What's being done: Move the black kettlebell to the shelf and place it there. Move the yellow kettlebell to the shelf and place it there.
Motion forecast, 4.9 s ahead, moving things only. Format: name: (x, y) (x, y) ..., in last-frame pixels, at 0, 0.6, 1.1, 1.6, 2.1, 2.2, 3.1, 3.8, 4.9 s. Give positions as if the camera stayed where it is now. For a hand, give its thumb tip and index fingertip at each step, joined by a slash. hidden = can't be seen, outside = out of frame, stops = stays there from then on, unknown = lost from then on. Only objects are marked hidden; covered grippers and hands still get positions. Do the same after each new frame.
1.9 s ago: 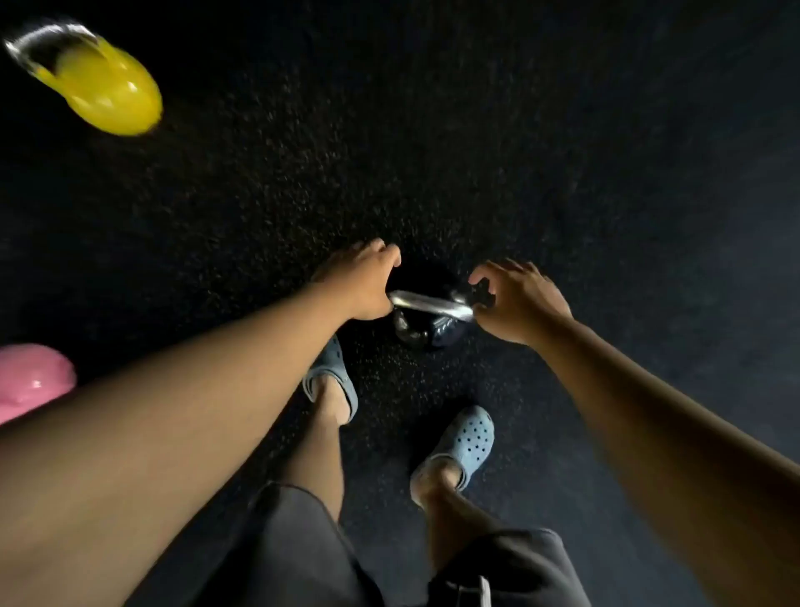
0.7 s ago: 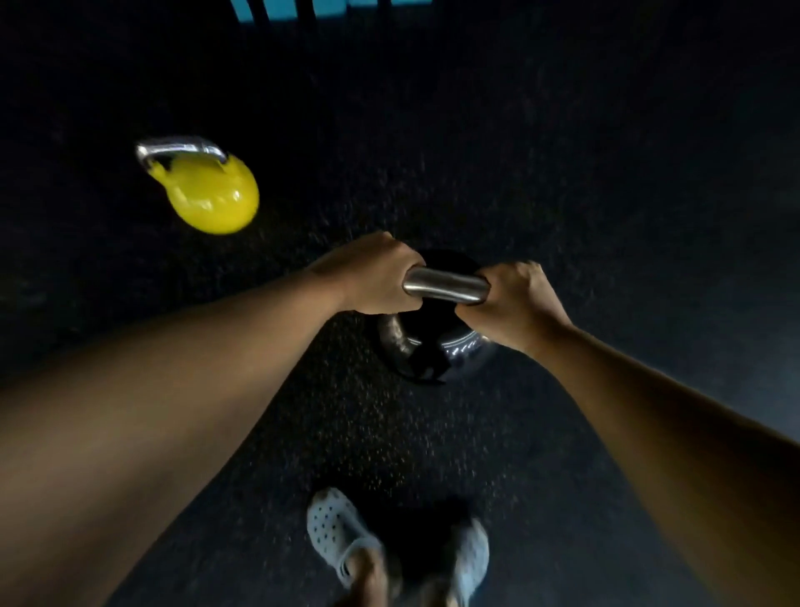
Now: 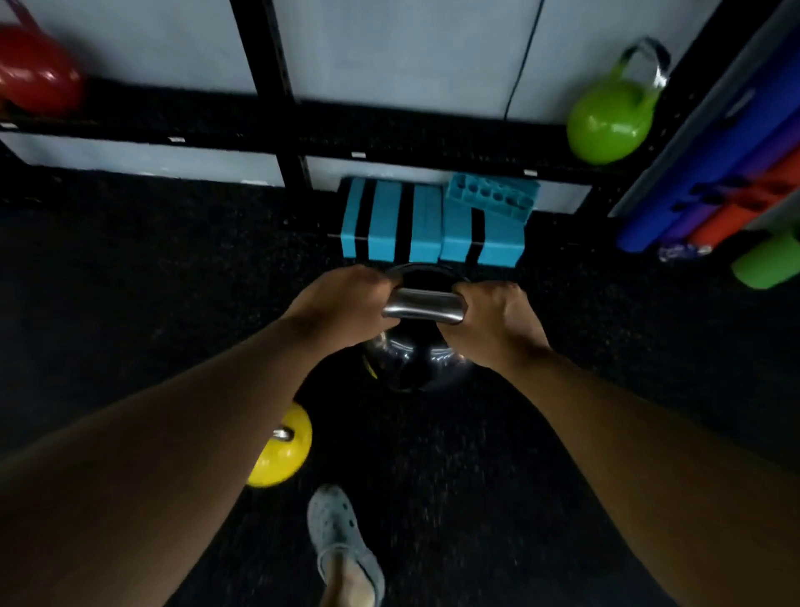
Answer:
black kettlebell: (419, 338) (365, 127) (362, 81) (362, 90) (357, 90) stops
yellow kettlebell: (279, 444) (279, 444) (279, 444) (279, 444) (279, 444) (279, 444) (279, 444) (279, 444) (168, 267)
left hand: (393, 304)/(395, 289) (348, 87)/(347, 83) (348, 50)/(352, 36) (354, 47)/(353, 43) (349, 46)/(348, 41) (349, 46)/(348, 41) (181, 193)/(190, 179) (185, 443)/(201, 409) (123, 222)/(115, 226)
right hand: (445, 305)/(448, 309) (382, 94)/(381, 93) (373, 47)/(369, 41) (376, 48)/(377, 43) (372, 49)/(375, 45) (373, 49)/(376, 46) (228, 153)/(215, 141) (240, 427)/(244, 411) (154, 222)/(170, 220)

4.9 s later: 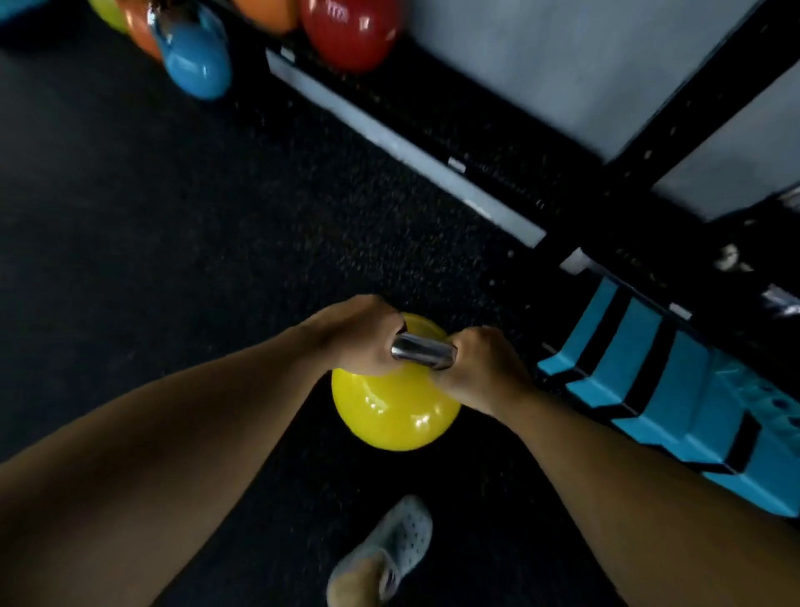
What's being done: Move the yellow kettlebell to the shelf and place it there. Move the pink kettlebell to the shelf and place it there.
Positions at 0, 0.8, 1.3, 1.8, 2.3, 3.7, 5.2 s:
yellow kettlebell: (396, 388) (506, 123) (532, 122) (533, 123) (532, 112) stops
pink kettlebell: outside outside outside outside outside outside (94, 221)
left hand: (398, 360)/(384, 352) (526, 41)/(525, 36) (548, 32)/(560, 30) (552, 38)/(562, 31) (457, 27)/(471, 12) outside outside
right hand: (433, 371)/(449, 366) (559, 69)/(564, 63) (595, 59)/(593, 48) (604, 57)/(600, 46) outside outside (26, 151)/(45, 149)

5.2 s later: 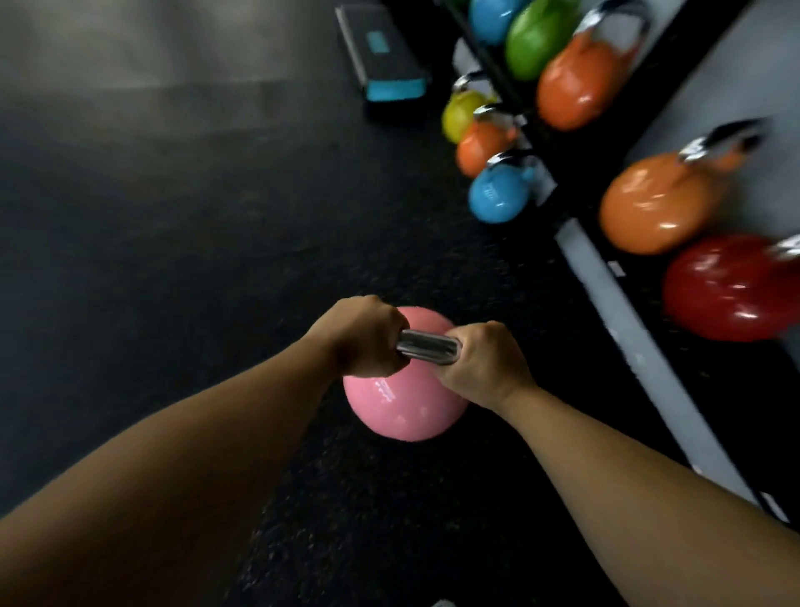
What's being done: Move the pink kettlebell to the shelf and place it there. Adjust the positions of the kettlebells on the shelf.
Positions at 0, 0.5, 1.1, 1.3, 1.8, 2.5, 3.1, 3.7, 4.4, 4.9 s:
pink kettlebell: (406, 378) (708, 365) outside outside outside outside stops
left hand: (403, 355)/(396, 351) (777, 323)/(760, 315) outside outside outside outside outside outside outside outside
right hand: (437, 358)/(450, 362) outside outside outside outside outside unknown

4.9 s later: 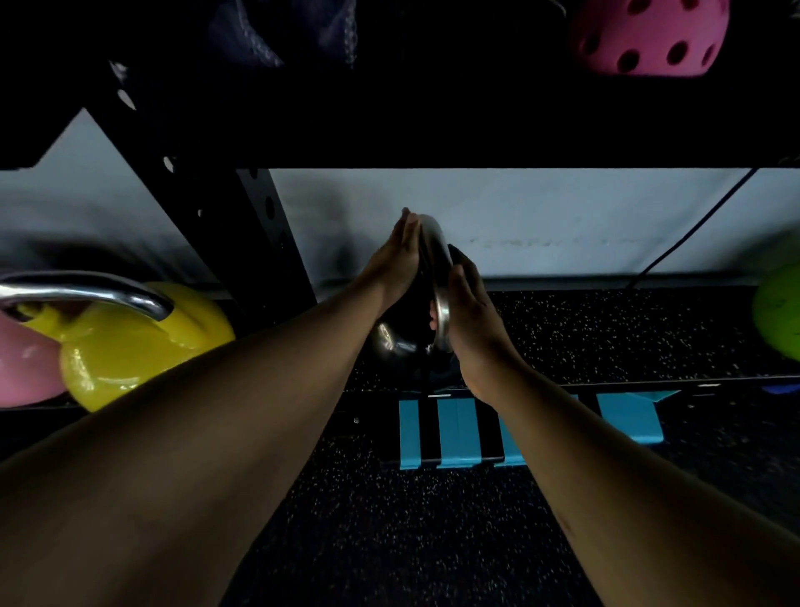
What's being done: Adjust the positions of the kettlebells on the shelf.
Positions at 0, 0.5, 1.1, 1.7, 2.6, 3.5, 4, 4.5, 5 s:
left hand: (413, 219)/(408, 208) (414, 220)/(414, 215) (418, 215)/(416, 214) (365, 364)/(384, 326) outside/(30, 270) (44, 243)/(57, 220) (101, 239)/(130, 229) (100, 233)/(135, 226) (88, 231)/(122, 222)
right hand: (456, 268)/(442, 251) (458, 266)/(451, 246) (457, 270)/(449, 247) (433, 338)/(435, 293) (53, 297)/(97, 283) (46, 271)/(83, 283) (63, 279)/(85, 259) (55, 277)/(94, 259) (42, 275)/(91, 253)

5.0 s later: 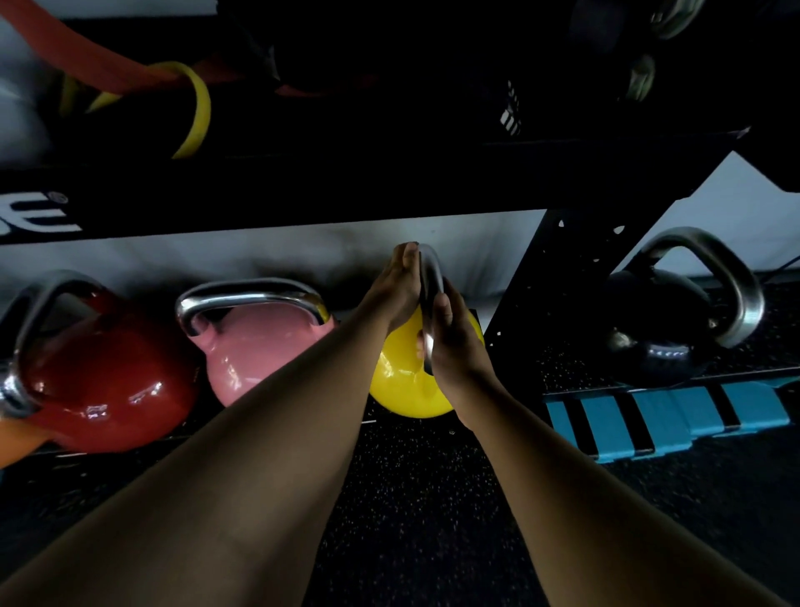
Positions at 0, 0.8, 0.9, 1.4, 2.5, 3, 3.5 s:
pink kettlebell: (265, 347) (265, 347) (283, 359) (275, 363) (276, 364) (284, 364) (277, 365)
left hand: (412, 253)/(412, 244) (258, 294)/(251, 270) (235, 298)/(228, 270) (203, 272)/(185, 258) (228, 247)/(256, 254) (227, 255)/(245, 255) (226, 258)/(243, 257)
right hand: (435, 292)/(432, 272) (305, 310)/(321, 259) (277, 316)/(298, 269) (218, 299)/(267, 312) (230, 304)/(247, 281) unknown

